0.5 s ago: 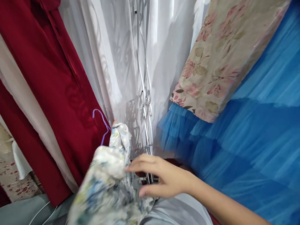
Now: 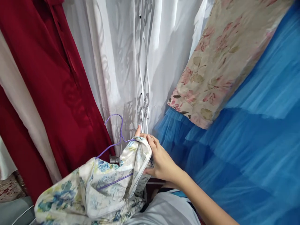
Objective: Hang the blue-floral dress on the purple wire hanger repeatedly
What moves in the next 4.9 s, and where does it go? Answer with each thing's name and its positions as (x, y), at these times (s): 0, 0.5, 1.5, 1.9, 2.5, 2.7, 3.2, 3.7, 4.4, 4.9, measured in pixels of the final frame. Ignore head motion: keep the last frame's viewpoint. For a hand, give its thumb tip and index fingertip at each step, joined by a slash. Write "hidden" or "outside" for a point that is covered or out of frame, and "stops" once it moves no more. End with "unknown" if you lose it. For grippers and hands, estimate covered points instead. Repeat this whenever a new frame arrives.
white blue-floral dress: (103, 194) (147, 144) (144, 154) (145, 154) (151, 149) (148, 148) (150, 153) (150, 144) (167, 156) (160, 185)
purple wire hanger: (117, 159) (158, 111) (151, 119) stops
right hand: (145, 168)/(149, 135) (175, 133)/(179, 118) (147, 163)/(148, 167) (151, 166)/(155, 174) (153, 160)/(155, 166) (156, 134)/(155, 139) (155, 120)/(156, 126) (149, 136)/(152, 141) (171, 154)/(169, 157) (162, 167)/(159, 161)

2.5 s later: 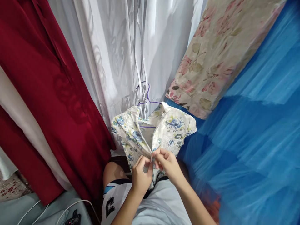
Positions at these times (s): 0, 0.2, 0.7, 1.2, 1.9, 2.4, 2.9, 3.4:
white blue-floral dress: (150, 142) (147, 142) (149, 146) (149, 138) (167, 148) (160, 176) (144, 151) (140, 148)
left hand: (151, 164)/(153, 168) (155, 172)/(158, 175) (146, 127)/(147, 119) (112, 109)/(113, 110) (155, 143)/(157, 144) (152, 164)/(156, 167) (115, 135)/(116, 135) (129, 115)/(131, 111)
right hand: (153, 153)/(154, 159) (155, 127)/(154, 132) (153, 114)/(154, 120) (148, 130)/(151, 134) (170, 146)/(168, 149) (162, 159)/(159, 154) (164, 133)/(158, 125) (167, 128)/(165, 118)

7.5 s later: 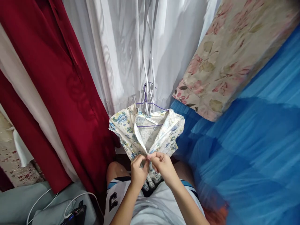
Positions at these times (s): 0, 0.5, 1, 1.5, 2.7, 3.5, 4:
white blue-floral dress: (148, 144) (147, 139) (146, 144) (147, 134) (173, 169) (149, 142) (147, 144)
left hand: (148, 161)/(149, 163) (150, 160)/(151, 162) (144, 113)/(145, 115) (109, 113)/(111, 119) (162, 164)/(163, 165) (114, 122)/(117, 121) (125, 108)/(121, 110)
right hand: (147, 155)/(150, 163) (147, 111)/(148, 116) (145, 118)/(148, 122) (142, 135)/(146, 139) (173, 149)/(173, 150) (161, 113)/(158, 109) (173, 113)/(168, 118)

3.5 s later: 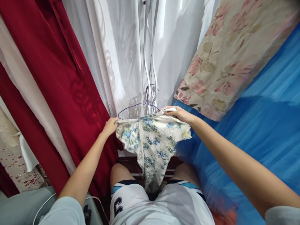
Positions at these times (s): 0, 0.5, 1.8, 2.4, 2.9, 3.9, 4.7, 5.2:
white blue-floral dress: (154, 144) (151, 146) (154, 141) (157, 148) (157, 146) (161, 145) (161, 137) (173, 137)
purple wire hanger: (146, 111) (146, 111) (171, 108) (161, 109) stops
left hand: (118, 125)/(121, 124) (128, 111)/(124, 112) (132, 113)/(142, 115) (141, 151)/(138, 146) (140, 159)/(128, 153) (156, 119)/(159, 114) (126, 121)/(128, 123) (145, 142)/(143, 144)
right hand: (165, 115)/(161, 111) (177, 114)/(171, 120) (184, 126)/(185, 109) (179, 142)/(177, 134) (160, 159)/(162, 165) (163, 118)/(164, 122) (161, 136)/(164, 140) (175, 143)/(178, 148)

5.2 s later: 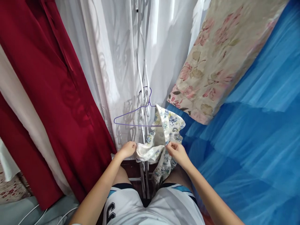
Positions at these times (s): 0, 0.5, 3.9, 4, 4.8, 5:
white blue-floral dress: (165, 141) (171, 151) hidden hidden (138, 147) (142, 150)
purple wire hanger: (147, 116) (147, 116) hidden hidden (139, 118) (139, 118)
left hand: (137, 145)/(136, 148) (162, 142)/(164, 145) unknown

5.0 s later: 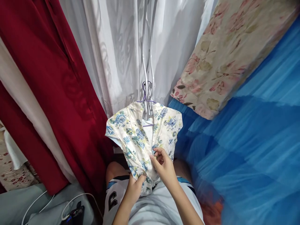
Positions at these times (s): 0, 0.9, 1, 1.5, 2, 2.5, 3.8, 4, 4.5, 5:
white blue-floral dress: (144, 142) (147, 136) (146, 136) (144, 136) (147, 138) (146, 132) (173, 157) (171, 147) (152, 142) (150, 139)
left hand: (144, 174)/(142, 163) (155, 158)/(153, 142) (153, 156)/(152, 145) (148, 157)/(151, 160) (143, 120)/(144, 113) (117, 100)/(119, 101) (155, 160)/(155, 159) (151, 155)/(150, 155) (122, 130)/(119, 132) (120, 119)/(117, 110)
right hand: (151, 156)/(153, 152) (154, 153)/(157, 161) (154, 153)/(157, 162) (150, 113)/(150, 118) (151, 107)/(151, 113) (149, 122)/(152, 127) (178, 129)/(183, 135) (180, 110)/(185, 117) (162, 112)/(161, 114) (162, 113)/(161, 118)

